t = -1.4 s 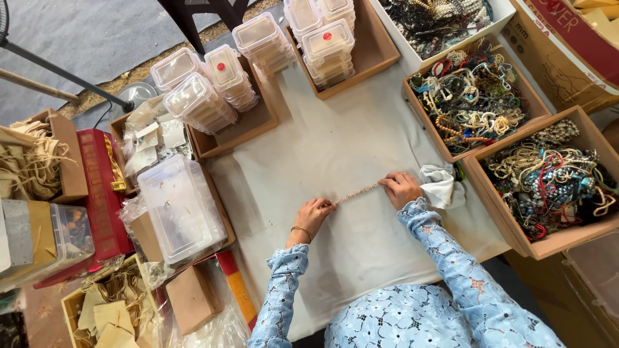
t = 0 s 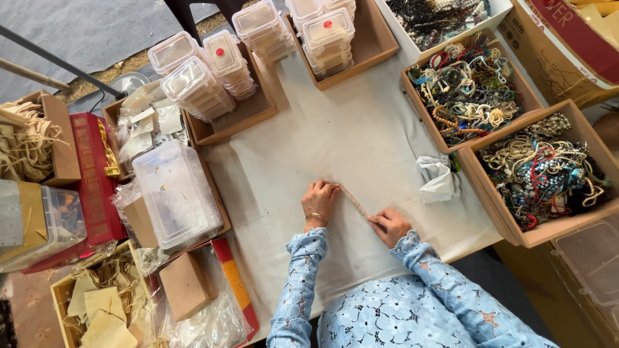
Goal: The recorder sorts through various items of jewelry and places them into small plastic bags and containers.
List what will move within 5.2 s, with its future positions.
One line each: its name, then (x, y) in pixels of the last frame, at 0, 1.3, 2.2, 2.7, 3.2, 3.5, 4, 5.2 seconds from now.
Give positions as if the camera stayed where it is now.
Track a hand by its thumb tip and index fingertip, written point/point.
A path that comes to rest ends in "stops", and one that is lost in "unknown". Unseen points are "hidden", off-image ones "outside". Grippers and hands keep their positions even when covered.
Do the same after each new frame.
thin rose-gold chain bracelet: (354, 202) (339, 191) (328, 203) (321, 193) (330, 172) (340, 172) (355, 173) (345, 183)
left hand: (338, 187)/(335, 188) (339, 190)/(337, 188) (315, 222)/(314, 219) (296, 202)/(294, 199) (319, 159)/(320, 157) (364, 161)/(367, 159) (346, 193)/(349, 185) (340, 191)/(339, 192)
right hand: (371, 223)/(371, 219) (348, 211)/(343, 205) (348, 192)/(340, 185) (347, 192)/(340, 185) (348, 190)/(340, 183) (359, 193)/(354, 187) (361, 192)/(352, 185) (357, 181)/(352, 178)

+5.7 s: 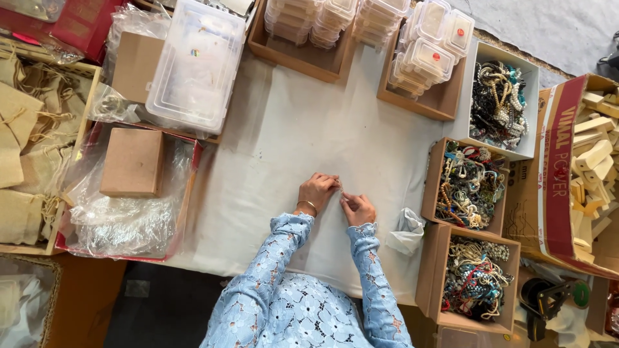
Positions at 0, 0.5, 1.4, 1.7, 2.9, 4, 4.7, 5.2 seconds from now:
thin rose-gold chain bracelet: (341, 190) (335, 203) (337, 194) (333, 190) (345, 177) (344, 184) (343, 182) (344, 179)
left hand: (337, 187)/(335, 185) (337, 188)/(335, 185) (330, 206)/(332, 195) (325, 193)/(328, 184) (346, 170)/(344, 167) (342, 193)/(345, 173) (341, 186)/(343, 173) (341, 181)/(337, 177)
right hand: (341, 200)/(344, 193) (344, 204)/(342, 199) (345, 193)/(340, 183) (345, 193)/(342, 183) (345, 191)/(344, 182) (355, 185)/(357, 168) (353, 195)/(349, 184) (356, 190)/(355, 181)

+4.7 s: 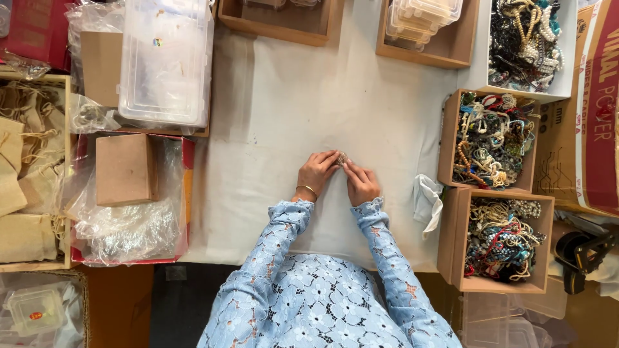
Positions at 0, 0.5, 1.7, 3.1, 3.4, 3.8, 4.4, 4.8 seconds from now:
left hand: (337, 166)/(338, 151) (337, 160)/(332, 157) (30, 292)/(36, 287) (317, 172)/(306, 170) (325, 169)/(317, 159) (320, 171)/(313, 161) (345, 202)/(345, 164) (345, 200)/(345, 163)

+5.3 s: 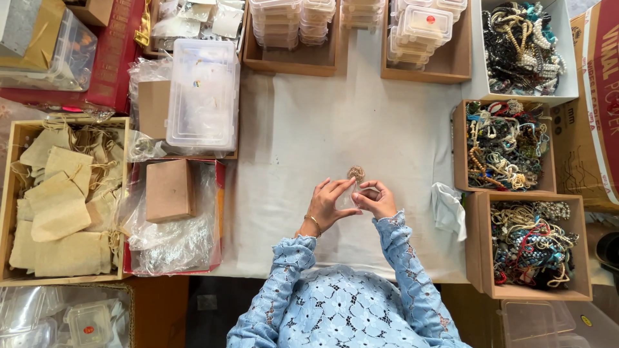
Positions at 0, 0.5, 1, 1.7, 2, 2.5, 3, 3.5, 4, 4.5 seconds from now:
small clear zip bag: (347, 197) (349, 196) (351, 195) (350, 189) (348, 190) (354, 192) (352, 193) (347, 193) (336, 192) (335, 193)
left hand: (359, 213)/(354, 179) (359, 210)/(354, 179) (358, 210)/(356, 179) (340, 187)/(332, 173) (340, 187)/(334, 176) (359, 213)/(356, 176) (359, 208)/(353, 177) (356, 206)/(350, 179) (344, 206)/(335, 180) (345, 206)/(335, 180)
right hand: (358, 195)/(362, 186) (361, 194)/(365, 185) (360, 194)/(366, 188) (364, 191)/(365, 187) (362, 194)/(360, 184) (357, 197)/(358, 185) (358, 195)/(357, 189) (359, 193)/(358, 187) (353, 181)/(354, 161) (353, 177)/(350, 168)

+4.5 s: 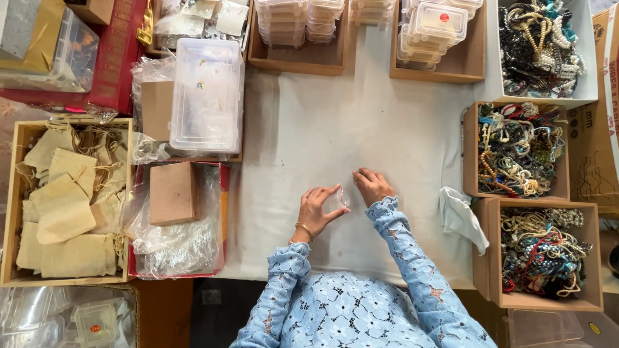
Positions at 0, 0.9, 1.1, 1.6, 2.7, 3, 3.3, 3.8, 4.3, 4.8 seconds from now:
thin rose-gold chain bracelet: (355, 181) (364, 188) (365, 191) (371, 191) (363, 188) (362, 188) (360, 190) (358, 191) (362, 182) (378, 177)
small clear zip bag: (339, 198) (343, 196) (349, 193) (359, 193) (362, 187) (361, 187) (360, 189) (360, 189) (365, 179) (381, 174)
left hand: (348, 211)/(339, 185) (352, 209)/(343, 182) (357, 208)/(349, 179) (365, 208)/(361, 178) (366, 200)/(358, 172) (366, 200)/(358, 173) (366, 201)/(358, 174) (365, 201)/(358, 174) (347, 191)/(331, 167) (335, 187)/(328, 173)
right hand: (357, 181)/(354, 172) (362, 185)/(362, 175) (363, 191)/(361, 181) (364, 196)/(366, 165) (377, 181)/(379, 174) (372, 188)/(372, 182) (371, 190)/(373, 181) (370, 186)/(365, 183) (379, 183)/(379, 180) (390, 180)/(389, 177)

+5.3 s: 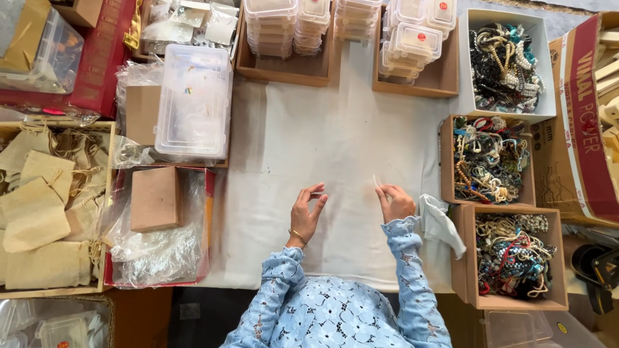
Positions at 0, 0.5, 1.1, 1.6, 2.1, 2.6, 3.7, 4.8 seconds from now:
thin rose-gold chain bracelet: (359, 197) (353, 205) (346, 206) (349, 208) (346, 210) hidden (366, 209) (346, 213)
small clear zip bag: (376, 185) (353, 197) (347, 201) (350, 202) (348, 204) (347, 200) (366, 204) (347, 207)
left hand: (326, 196)/(322, 185) (325, 196)/(323, 187) (338, 200)/(337, 188) (344, 203)/(345, 198) (346, 202)/(341, 200) (345, 203)/(345, 201) (324, 193)/(323, 185) (345, 205)/(346, 200)
right hand: (372, 192)/(374, 191) (367, 198)/(365, 194) (354, 204)/(352, 199) (354, 205)/(354, 199) (353, 203)/(355, 199) (350, 207)/(352, 199) (363, 202)/(363, 198) (351, 209)/(351, 204)

